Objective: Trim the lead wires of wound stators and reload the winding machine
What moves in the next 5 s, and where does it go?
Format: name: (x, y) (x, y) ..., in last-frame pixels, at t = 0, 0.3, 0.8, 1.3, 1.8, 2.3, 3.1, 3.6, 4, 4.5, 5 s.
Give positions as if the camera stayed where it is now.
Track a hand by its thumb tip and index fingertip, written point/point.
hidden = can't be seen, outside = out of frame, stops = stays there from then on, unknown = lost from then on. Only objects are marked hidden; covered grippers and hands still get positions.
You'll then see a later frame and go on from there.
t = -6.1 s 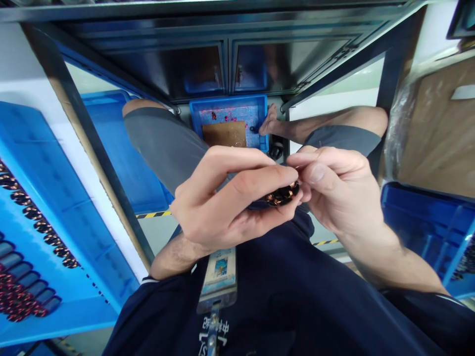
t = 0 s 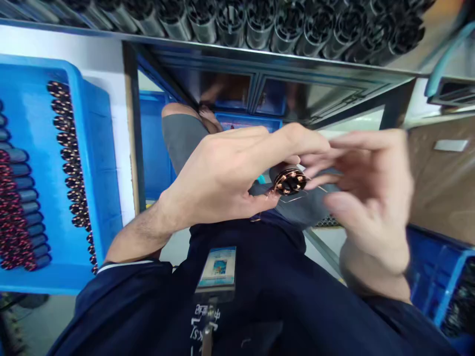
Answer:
copper-wound stator: (288, 179) (312, 162) (311, 158) (319, 133) (312, 148) (298, 163) (288, 174) (278, 171) (281, 176) (284, 183) (286, 180)
left hand: (280, 184)/(329, 169) (285, 167)/(292, 163) (300, 144)/(286, 126) (318, 154)/(310, 133) (238, 143)/(239, 131) (316, 174)/(309, 152) (308, 181)/(311, 159) (304, 190)/(304, 153) (295, 179)/(290, 167) (291, 186)/(293, 166) (347, 200)/(340, 160)
right hand: (306, 212)/(330, 151) (307, 179)/(312, 138) (322, 159)/(300, 141) (303, 148)/(332, 128) (310, 150)/(321, 134) (305, 161)/(311, 168) (297, 164)/(297, 155) unknown

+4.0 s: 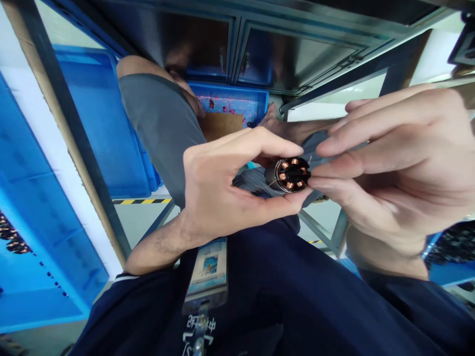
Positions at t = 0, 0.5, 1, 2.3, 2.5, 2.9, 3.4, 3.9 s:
copper-wound stator: (289, 174) (294, 185) (297, 181) (290, 157) (289, 156) (288, 168) (287, 180) (293, 193)
left hand: (310, 178)/(303, 162) (302, 188)/(310, 162) (398, 214)/(379, 148) (312, 175)/(317, 151) (311, 169)/(315, 145) (289, 169)/(317, 151) (265, 139)/(299, 174) (324, 174)/(333, 143)

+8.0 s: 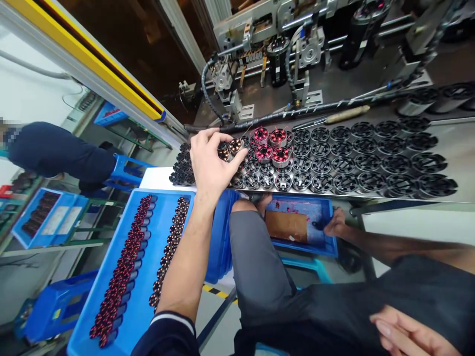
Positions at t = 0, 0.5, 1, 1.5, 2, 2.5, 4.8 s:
red-wound stator: (263, 154) (260, 154) (372, 313) (381, 302) (378, 274) (379, 292) hidden
left hand: (243, 151)/(232, 141) (263, 155)/(260, 153) (382, 327)/(387, 292) (331, 278)/(332, 283) (368, 305)/(359, 291) (388, 325)/(358, 274) unknown

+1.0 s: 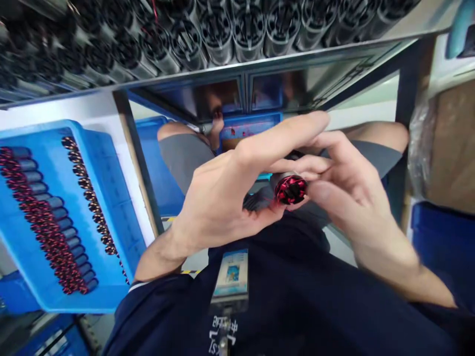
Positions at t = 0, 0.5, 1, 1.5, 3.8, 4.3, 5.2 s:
red-wound stator: (289, 188) (299, 177) (301, 152) (299, 169) hidden (273, 191) (280, 200)
left hand: (294, 196)/(303, 162) (260, 173)/(260, 177) (283, 181)/(277, 171) (300, 192)/(278, 153) unknown
right hand: (305, 189)/(295, 143) (300, 173)/(288, 152) (277, 178)/(301, 139) (282, 180)/(308, 145) (289, 188)/(284, 178) (282, 186)/(280, 185) (274, 184)/(277, 178)

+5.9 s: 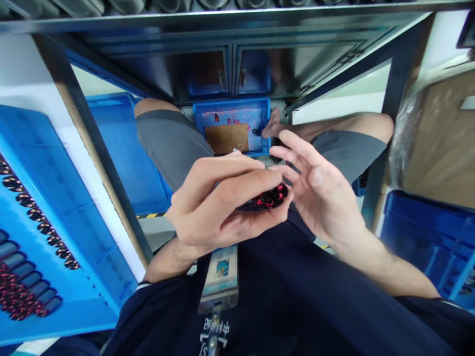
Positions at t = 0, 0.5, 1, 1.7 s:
red-wound stator: (270, 195) (275, 197) (276, 203) (263, 198)
left hand: (326, 191)/(320, 162) (282, 193)/(290, 187) (297, 196)/(289, 192) (302, 217)/(275, 188)
right hand: (304, 178)/(283, 139) (290, 183)/(288, 174) (306, 187)/(316, 205) (273, 202)/(282, 205)

